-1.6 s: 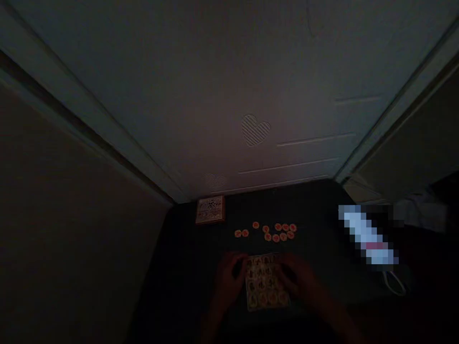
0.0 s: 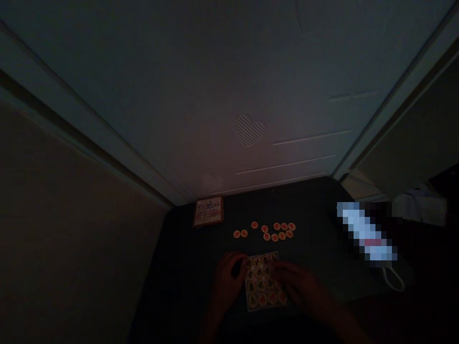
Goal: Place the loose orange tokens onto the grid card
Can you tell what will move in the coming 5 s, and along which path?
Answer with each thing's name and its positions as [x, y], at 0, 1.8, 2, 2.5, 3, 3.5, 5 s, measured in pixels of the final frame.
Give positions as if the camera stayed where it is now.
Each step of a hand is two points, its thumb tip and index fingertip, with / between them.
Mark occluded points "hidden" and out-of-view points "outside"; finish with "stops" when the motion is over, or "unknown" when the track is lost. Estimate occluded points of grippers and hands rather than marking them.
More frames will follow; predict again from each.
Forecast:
picture grid card: [265, 282] [259, 266] stops
right hand: [286, 284]/[269, 275] [275, 284]/[269, 263] [276, 282]/[270, 267] [276, 292]/[266, 281] [286, 270]/[279, 257] [296, 236]/[288, 227] [267, 270]/[260, 267]

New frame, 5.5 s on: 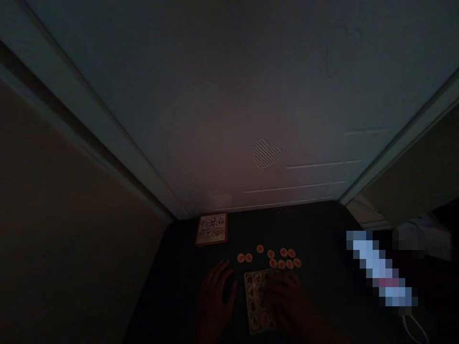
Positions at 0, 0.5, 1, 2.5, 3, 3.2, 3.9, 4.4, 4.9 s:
round orange token: [290, 265] [290, 265] [290, 265] [290, 264] [293, 266] [289, 267] [277, 272] stops
right hand: [274, 308]/[261, 300] [287, 313]/[265, 302] [293, 318]/[271, 303] [294, 269]/[288, 255] [295, 270]/[290, 260] [293, 274]/[286, 263] [285, 280]/[273, 274] [292, 282]/[275, 276] [291, 284]/[272, 277]

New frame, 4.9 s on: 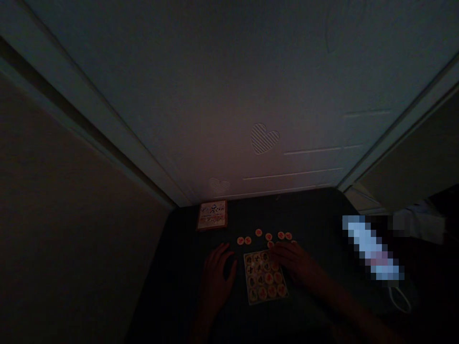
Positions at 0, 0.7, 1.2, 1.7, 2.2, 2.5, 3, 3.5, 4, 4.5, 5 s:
round orange token: [240, 241] [240, 241] [241, 241] [243, 252] [254, 286] [254, 291] [254, 293] stops
left hand: [233, 263]/[234, 254] [234, 260]/[235, 252] [241, 243]/[244, 239] [243, 255]/[243, 247] [254, 291]/[260, 284] [254, 298]/[261, 289] [253, 307]/[258, 278] [253, 306]/[255, 284] [251, 295]/[248, 272] [260, 279]/[267, 272] [239, 247]/[242, 239]
right hand: [287, 264]/[269, 258] [304, 274]/[291, 261] [307, 274]/[295, 266] [307, 273]/[296, 265] [307, 273]/[297, 265] [307, 274]/[297, 266] [308, 273]/[297, 265] [308, 273]/[298, 266] [308, 273]/[298, 265] [299, 283]/[287, 274] [299, 252]/[295, 242]

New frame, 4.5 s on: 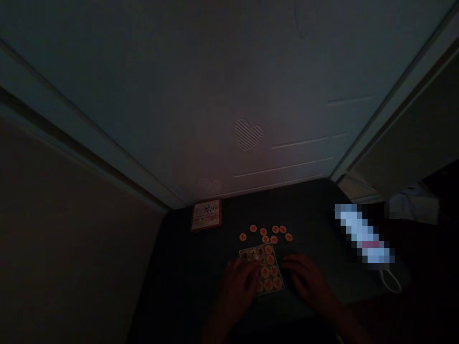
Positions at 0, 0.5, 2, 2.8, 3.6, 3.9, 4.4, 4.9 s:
round orange token: [289, 237] [289, 237] hidden [286, 235] [286, 238] [279, 245] [285, 241] [283, 239]
left hand: [255, 274]/[262, 267] [233, 244]/[236, 237] [240, 238]/[241, 232] stops
right hand: [294, 275]/[282, 267] [292, 245]/[288, 234] [279, 243]/[273, 230] [286, 240]/[281, 227] [291, 244]/[288, 240] [283, 252]/[280, 246] [288, 247]/[284, 240] [286, 245]/[284, 238]

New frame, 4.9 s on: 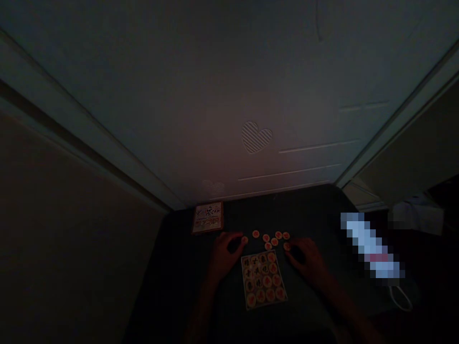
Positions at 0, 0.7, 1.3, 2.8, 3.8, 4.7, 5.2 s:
round orange token: [266, 238] [266, 238] [266, 237] [257, 279] [258, 283] stops
left hand: [243, 243]/[243, 236] [268, 248]/[271, 249] [265, 241]/[271, 238] [257, 284]/[260, 282] [245, 274]/[252, 268] [288, 236]/[288, 234] [287, 235]/[289, 232]
right hand: [290, 254]/[288, 246] [295, 255]/[290, 248] [295, 254]/[290, 247] [296, 253]/[291, 248] [296, 253]/[291, 247] [305, 245]/[301, 242] [307, 244]/[303, 241]

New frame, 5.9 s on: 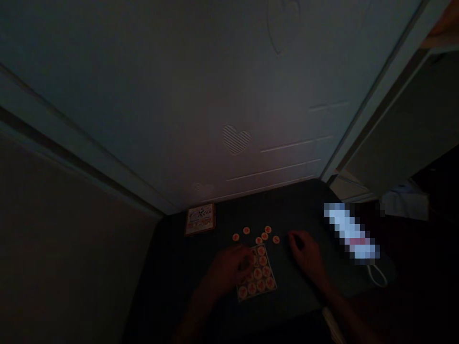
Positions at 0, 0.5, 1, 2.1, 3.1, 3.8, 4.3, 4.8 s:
left hand: [252, 265]/[254, 264] [240, 256]/[243, 254] [225, 263]/[227, 259] [227, 267]/[230, 262] [230, 280]/[240, 274] [220, 271]/[227, 267] [218, 271]/[224, 266] [216, 271]/[222, 267]
right hand: [291, 237]/[289, 234] [291, 240]/[287, 235] [261, 266]/[251, 267] [265, 272]/[252, 268] [277, 276]/[263, 272] [291, 253]/[285, 247] [290, 253]/[284, 244] [283, 248]/[279, 237]

